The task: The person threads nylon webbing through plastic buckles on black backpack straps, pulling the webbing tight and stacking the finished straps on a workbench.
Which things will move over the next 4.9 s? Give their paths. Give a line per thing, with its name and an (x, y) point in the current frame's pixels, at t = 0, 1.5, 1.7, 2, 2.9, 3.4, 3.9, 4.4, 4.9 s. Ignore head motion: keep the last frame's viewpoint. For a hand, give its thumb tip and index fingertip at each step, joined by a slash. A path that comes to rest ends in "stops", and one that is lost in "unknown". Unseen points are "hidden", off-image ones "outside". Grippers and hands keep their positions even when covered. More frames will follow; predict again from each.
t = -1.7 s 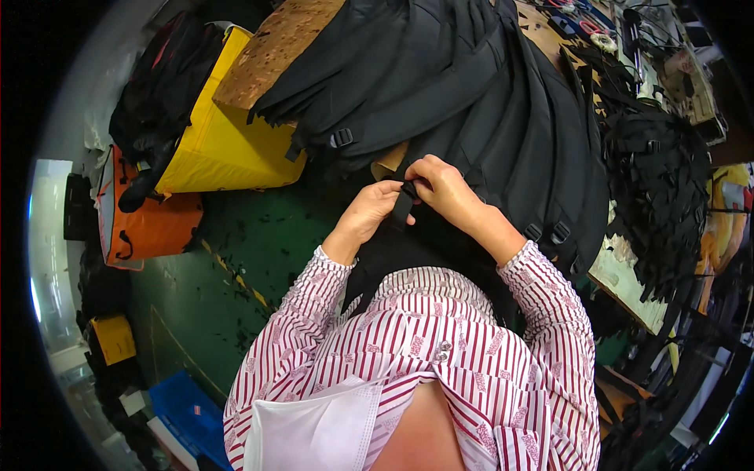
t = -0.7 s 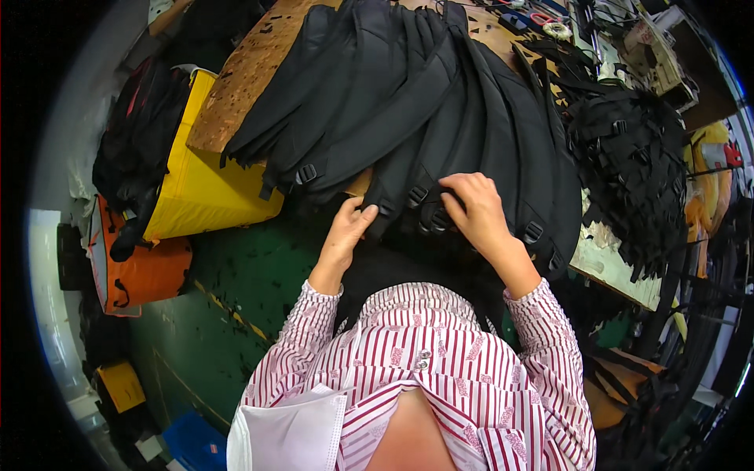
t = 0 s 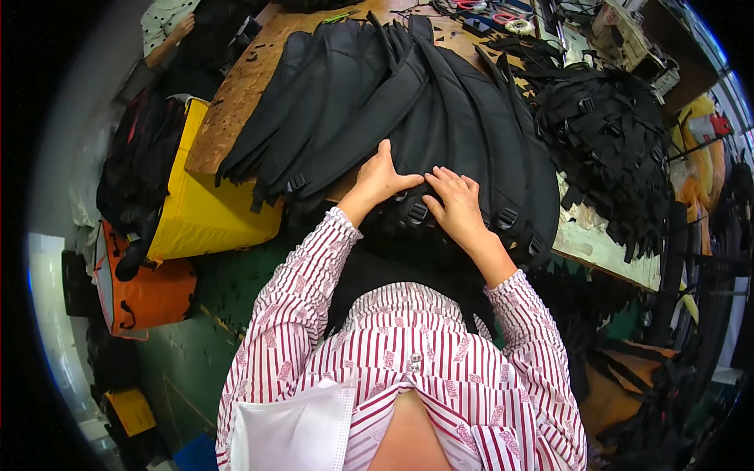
black padded backpack strap: (413, 135) (438, 141) stops
bunch of black webbing with buckles: hidden hidden hidden hidden hidden (635, 93) (632, 95) (646, 91) (649, 84)
left hand: (417, 177)/(382, 137) (400, 180)/(400, 158) (365, 181)/(369, 170) (357, 182)/(350, 149) (402, 186)/(404, 166) (396, 199)/(399, 186) stops
right hand: (427, 196)/(431, 173) (684, 430)/(676, 445) unknown

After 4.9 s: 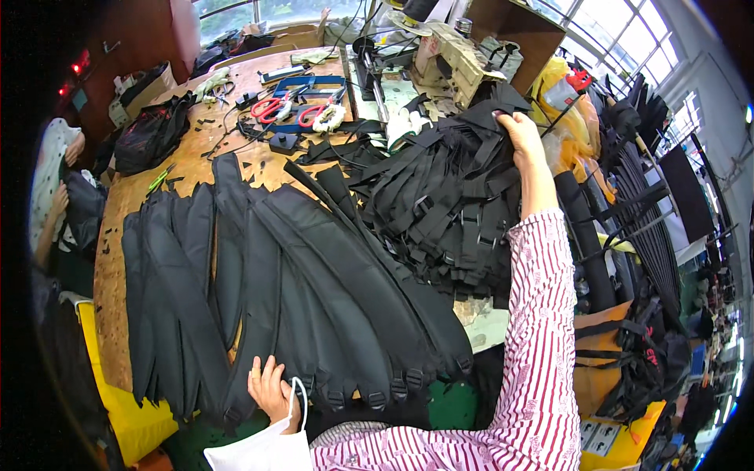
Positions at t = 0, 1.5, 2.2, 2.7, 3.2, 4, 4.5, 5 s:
bunch of black webbing with buckles: (492, 115) (309, 351) (257, 369) (256, 390) (267, 400) (237, 433) (247, 444) (256, 425)
black webbing piece with buckle: hidden hidden (497, 184) (504, 180) (467, 118) (287, 411) (238, 427) (269, 419)
left hand: (281, 379)/(279, 365) (232, 307)/(247, 303) (212, 331)/(214, 314) (221, 360)/(218, 312) (227, 350)/(227, 331) (208, 430)/(207, 416) (222, 430)/(222, 415) (253, 415)/(249, 405)
right hand: (497, 112)/(497, 112) (435, 334)/(418, 320) (496, 159)/(506, 157) (509, 166)/(511, 159) (489, 65)/(479, 69) (285, 409)/(272, 398) (230, 439)/(211, 417) (259, 404)/(253, 399)

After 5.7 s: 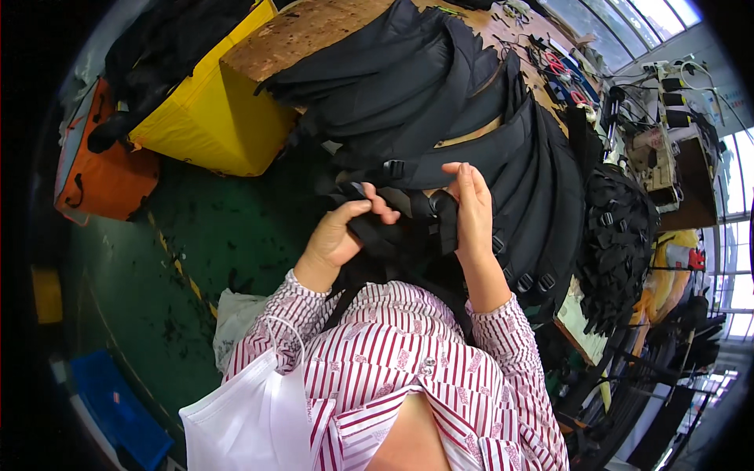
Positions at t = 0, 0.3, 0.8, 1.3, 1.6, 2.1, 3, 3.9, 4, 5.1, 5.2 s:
black padded backpack strap: (481, 152) (481, 152) (485, 151) (512, 132) (499, 159) stops
black padded backpack strap: (447, 101) (447, 101) (447, 101) (447, 101) (447, 101) (447, 101) (447, 101) (469, 115) (469, 116) (460, 111) (460, 111)
bunch of black webbing with buckles: (375, 218) (372, 214) (358, 218) (322, 224) (331, 210) (348, 200) (370, 215) (337, 215) (340, 217) (366, 208) (366, 208)
black webbing piece with buckle: (438, 210) (421, 205) hidden hidden hidden hidden hidden hidden hidden hidden hidden
left hand: (370, 202)/(375, 190) (387, 211)/(392, 207) (358, 212)/(361, 209) (317, 207)/(322, 212) (335, 196)/(338, 191) (370, 207)/(377, 194) (397, 223)/(401, 221) (343, 204)/(345, 200) (351, 205)/(353, 201) (384, 198)/(394, 198) (385, 198)/(395, 198)
right hand: (464, 161)/(442, 168) (447, 154)/(429, 160) (400, 186)/(407, 158) (503, 188)/(481, 158) (526, 256)/(503, 226) (405, 200)/(401, 176) (404, 208)/(407, 200) (436, 213)/(429, 205) (425, 220)/(416, 210) (410, 180)/(408, 190) (409, 181)/(407, 190)

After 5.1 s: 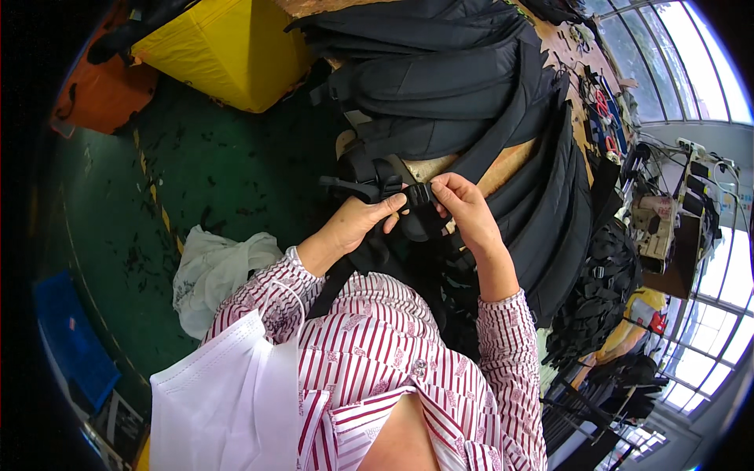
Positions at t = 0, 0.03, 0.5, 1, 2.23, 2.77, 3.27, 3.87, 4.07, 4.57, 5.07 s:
black padded backpack strap: (507, 122) (507, 123) (510, 124) (512, 126) (502, 128) (505, 125) (515, 125) (506, 129) (490, 131) (590, 240) (586, 229)
bunch of black webbing with buckles: (379, 194) (379, 194) (386, 194) (388, 191) (384, 198) (387, 190) (350, 178) (370, 196) (372, 200) (368, 193) (369, 167)
left hand: (404, 191)/(412, 192) (404, 192)/(412, 192) (411, 199)/(417, 197) (413, 198)/(412, 204) (417, 202)/(403, 219) (411, 197)/(412, 201) (375, 174)/(377, 184) (392, 195)/(383, 221) (396, 203)/(394, 217) (394, 195)/(393, 197) (400, 159)/(403, 151)
right hand: (435, 179)/(428, 187) (434, 180)/(428, 188) (428, 186)/(424, 196) (433, 203)/(430, 189) (429, 197)/(433, 187) (431, 211)/(424, 191) (433, 221)/(443, 200) (482, 153)/(506, 144) (493, 148)/(493, 144) (597, 242)/(603, 240) (485, 144)/(490, 131)

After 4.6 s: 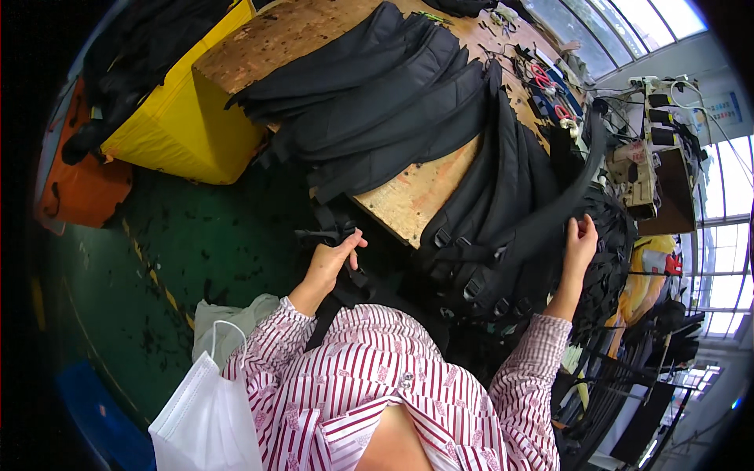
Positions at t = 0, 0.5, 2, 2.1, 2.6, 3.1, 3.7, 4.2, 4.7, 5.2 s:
black padded backpack strap: (560, 212) (542, 203) stops
black padded backpack strap: (426, 140) (425, 136) (402, 185) (402, 185) (402, 185) (435, 171) (434, 162) (438, 157) stops
bunch of black webbing with buckles: (336, 235) (327, 212) (349, 216) (344, 210) (320, 233) (323, 245) (312, 231) (330, 222) (334, 222) (342, 216)
left hand: (359, 231)/(360, 232) (352, 198)/(354, 189) (363, 225)/(370, 228) (352, 219)/(360, 220) (343, 243)/(349, 227) (346, 248)/(350, 245) (330, 222)/(338, 216) (351, 218)/(360, 214) (358, 220)/(362, 217) (367, 216)/(368, 218)
right hand: (571, 211)/(578, 206) (432, 158)/(433, 143) (371, 213)/(370, 192) (378, 208)/(377, 184) (365, 261)/(339, 236) (386, 242)/(375, 215) (372, 207)/(373, 210) (371, 201)/(370, 210) (364, 192)/(364, 206) (394, 201)/(390, 196)

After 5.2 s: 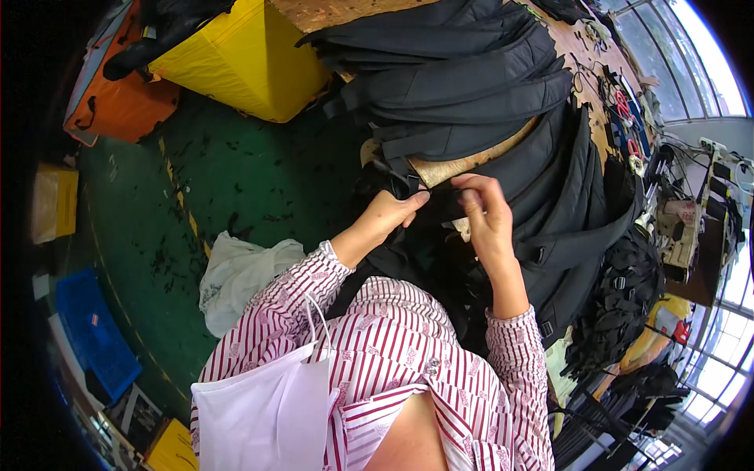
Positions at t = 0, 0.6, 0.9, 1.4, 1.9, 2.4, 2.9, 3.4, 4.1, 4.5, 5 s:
bunch of black webbing with buckles: (398, 186) (395, 190) (393, 189) (391, 185) (382, 180) (378, 183) (383, 190) (373, 178) (371, 196) (359, 193) (333, 189)
left hand: (425, 193)/(424, 195) (429, 199)/(426, 199) (426, 198)/(424, 197) (421, 203)/(421, 209) (407, 185)/(411, 186) (364, 140)/(390, 138) (390, 157)/(405, 151) (393, 183)/(402, 168) (387, 187)/(394, 176) (352, 163)/(363, 154) (331, 156)/(342, 150)
right hand: (461, 189)/(459, 183) (449, 201)/(455, 196) (446, 203)/(454, 192) (437, 223)/(434, 195) (466, 221)/(471, 192) (410, 221)/(418, 210) (395, 218)/(407, 206) (436, 194)/(433, 196) (389, 224)/(398, 212) (392, 234)/(402, 245) (428, 256)/(433, 247)

